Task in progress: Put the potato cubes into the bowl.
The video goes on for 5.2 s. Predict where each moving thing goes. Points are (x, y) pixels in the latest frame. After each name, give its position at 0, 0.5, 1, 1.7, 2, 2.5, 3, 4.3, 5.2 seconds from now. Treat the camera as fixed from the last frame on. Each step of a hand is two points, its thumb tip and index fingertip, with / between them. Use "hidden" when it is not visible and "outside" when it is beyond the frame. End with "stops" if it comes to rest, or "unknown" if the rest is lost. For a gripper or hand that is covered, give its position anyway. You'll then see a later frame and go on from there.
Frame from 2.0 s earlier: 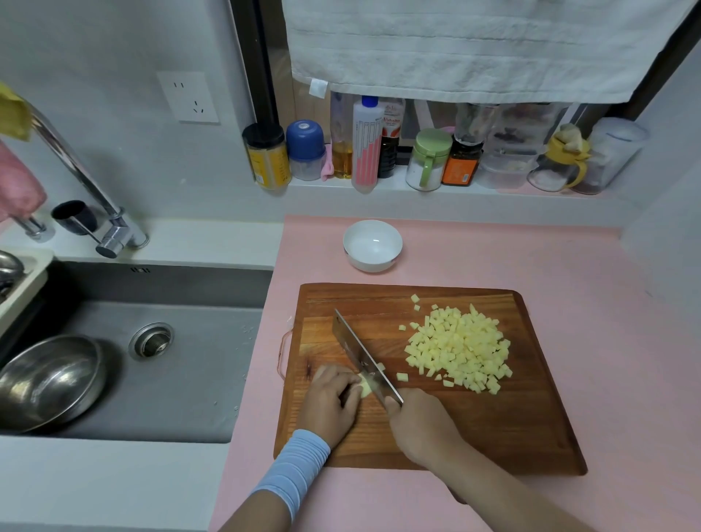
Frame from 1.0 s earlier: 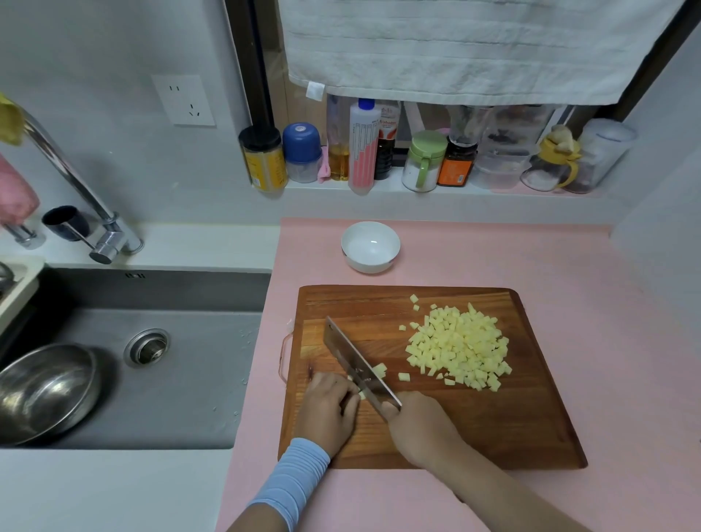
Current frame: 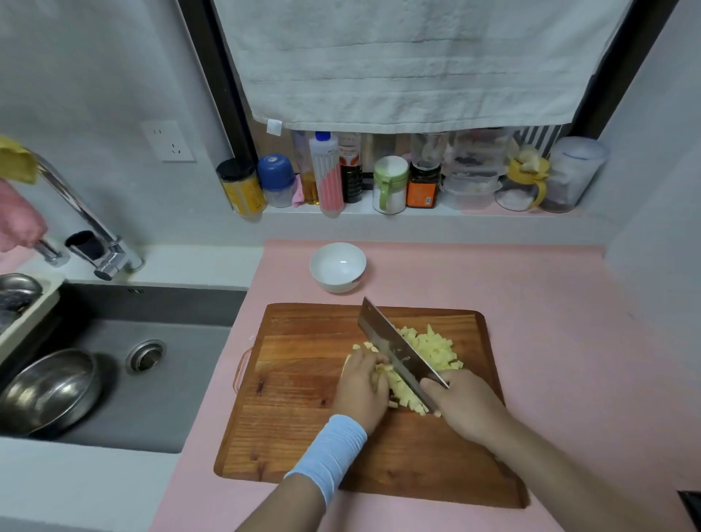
steel cleaver with dark handle: (399, 350) (390, 320) (386, 299) (381, 330) (398, 342) (409, 376) (469, 340) (457, 375) (338, 326)
small white bowl: (338, 267) (338, 267) (338, 264) (297, 331) stops
pile of yellow potato cubes: (414, 365) (399, 369) (399, 369) (399, 369) (399, 369) (399, 369) (399, 369) (406, 367) (301, 330)
left hand: (379, 374)/(386, 363) (332, 316)/(342, 312) (326, 284)/(337, 280) (301, 370)/(300, 369) (367, 371)/(377, 349) (352, 330)/(370, 334) (379, 316)/(387, 306) (462, 367)/(444, 327) (305, 319)/(306, 318)
right hand: (424, 378)/(434, 403) (421, 342)/(439, 363) (408, 324)/(425, 346) (401, 359)/(399, 368) (417, 372)/(415, 381) (493, 440)/(467, 392) (505, 384)/(508, 400) (471, 394)/(466, 413) (357, 340)/(351, 350)

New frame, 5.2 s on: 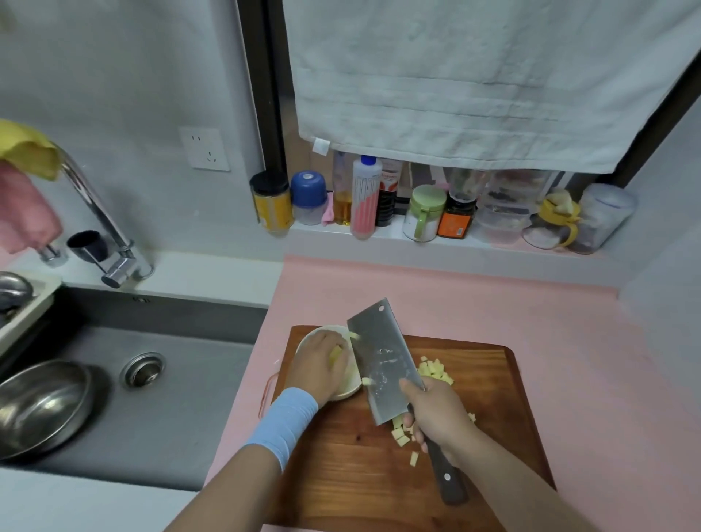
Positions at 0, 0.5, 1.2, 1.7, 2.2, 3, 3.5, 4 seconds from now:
steel cleaver with dark handle: (384, 360) (371, 358) (497, 390) (509, 424) (481, 434) (402, 386) (383, 380) (383, 376)
pile of yellow potato cubes: (338, 360) (341, 382) (444, 408) (443, 407) (435, 404) (382, 379) (340, 368) (423, 408)
left hand: (346, 349)/(346, 348) (337, 346)/(347, 326) (470, 442)/(455, 391) (484, 431)/(453, 374) (491, 436)/(476, 382) (402, 379)/(390, 349) (343, 352)/(342, 342) (347, 354)/(353, 331)
right hand: (406, 376)/(398, 387) (391, 372)/(384, 379) (524, 414)/(517, 424) (533, 454)/(526, 470) (493, 460)/(488, 480) (415, 407)/(411, 426) (402, 395)/(401, 407) (403, 389)/(402, 398)

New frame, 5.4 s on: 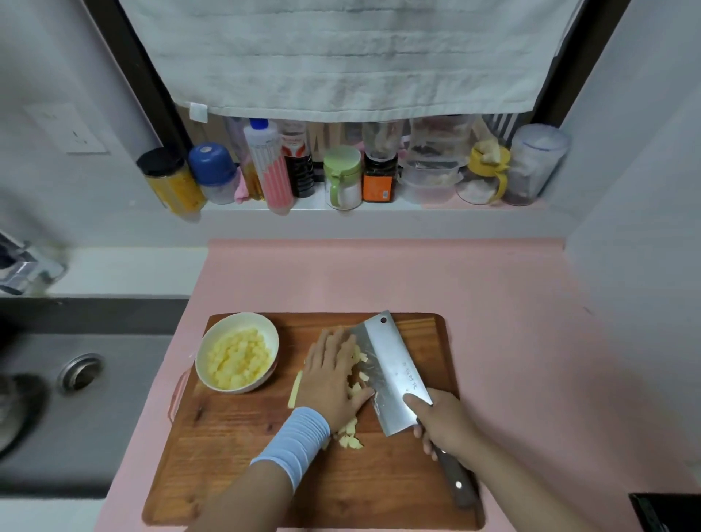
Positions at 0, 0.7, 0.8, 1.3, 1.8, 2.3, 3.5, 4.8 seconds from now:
steel cleaver with dark handle: (392, 372) (359, 376) (350, 370) (273, 354) (265, 352) (263, 350) (395, 409) (287, 367)
pile of yellow potato cubes: (348, 389) (332, 365) (321, 361) (241, 345) (223, 367) stops
left hand: (374, 389)/(351, 337) (361, 366)/(336, 316) (351, 355)/(329, 308) (264, 333)/(267, 313) (250, 346)/(260, 322) (238, 357)/(244, 350) (343, 433)/(302, 374) (288, 352)/(279, 320)
right hand: (406, 396)/(404, 407) (371, 395)/(367, 411) (362, 390)/(356, 405) (283, 371)/(281, 384) (278, 367)/(277, 378) (279, 365)/(281, 373) (411, 437)/(407, 454) (296, 387)/(292, 406)

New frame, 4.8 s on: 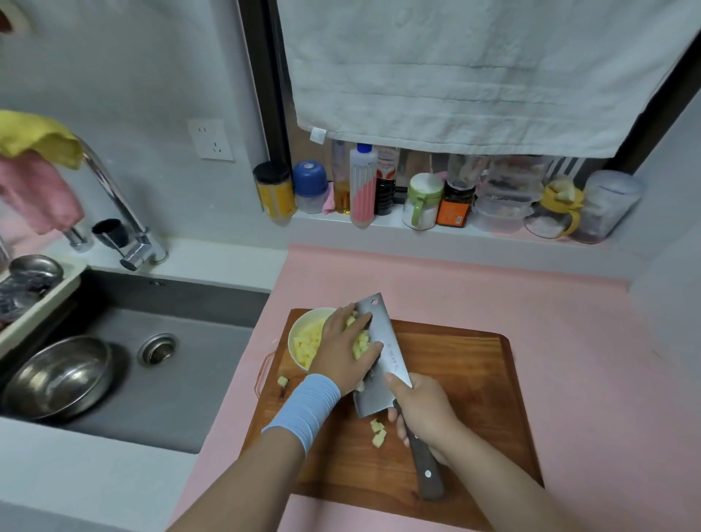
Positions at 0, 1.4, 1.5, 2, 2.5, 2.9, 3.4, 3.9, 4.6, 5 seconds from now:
steel cleaver with dark handle: (380, 354) (374, 350) (384, 352) (407, 394) (439, 405) (434, 404) (397, 401) (398, 363) (365, 325) (385, 327)
left hand: (378, 343)/(368, 315) (327, 335)/(330, 321) (314, 344)/(318, 327) (328, 409)/(300, 379) (396, 411)/(365, 363) (401, 391)/(396, 365) (401, 401)/(373, 359) (413, 362)/(403, 326) (344, 335)/(348, 309) (297, 355)/(303, 350)
right hand: (388, 372)/(382, 390) (389, 368)/(385, 378) (400, 371)/(395, 382) (424, 417)/(418, 432) (453, 429)/(446, 441) (448, 429)/(442, 439) (399, 429)/(399, 441) (404, 393)/(397, 408) (376, 342)/(368, 351) (406, 344)/(397, 358)

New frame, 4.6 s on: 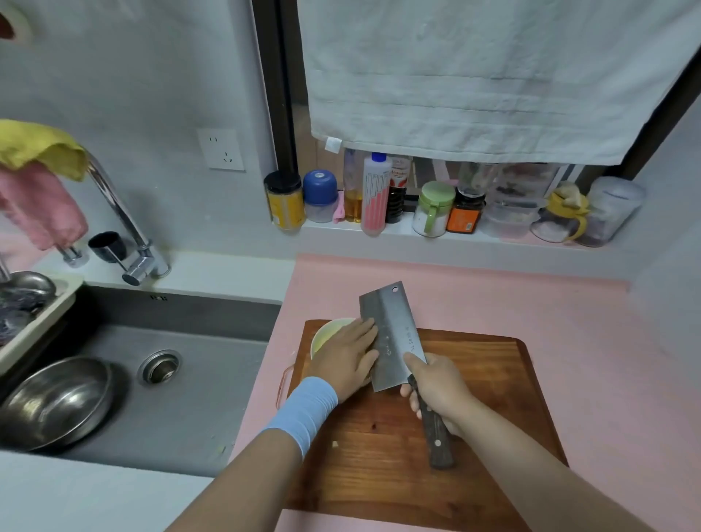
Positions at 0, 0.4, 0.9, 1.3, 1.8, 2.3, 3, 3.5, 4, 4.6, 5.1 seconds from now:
steel cleaver with dark handle: (392, 335) (413, 335) (444, 347) (434, 378) (433, 389) (431, 396) (431, 396) (431, 396) (431, 396) (431, 396) (437, 398)
small white bowl: (340, 348) (340, 348) (340, 348) (340, 348) (340, 348) (340, 348) (340, 348) (346, 354) (360, 302) (362, 289) (366, 290)
pile of yellow potato cubes: (326, 344) (326, 344) (326, 344) (326, 344) (326, 344) (326, 344) (326, 344) (344, 356) (358, 302) (361, 290) (364, 292)
left hand: (372, 345)/(373, 319) (325, 369)/(332, 363) (344, 439)/(340, 432) (340, 439)/(336, 434) (338, 441)/(327, 434) (319, 429)/(331, 424) (322, 397)/(329, 405) (307, 354)/(317, 338) (323, 296)/(333, 284) (344, 293)/(337, 277) (419, 382)/(426, 370)
right hand: (407, 352)/(399, 362) (439, 352)/(430, 367) (478, 382)/(479, 394) (481, 430)/(461, 386) (450, 443)/(443, 418) (346, 450)/(348, 437) (352, 431)/(352, 438) (391, 355)/(384, 345) (391, 317)/(382, 306) (395, 309)/(392, 298) (448, 460)/(471, 440)

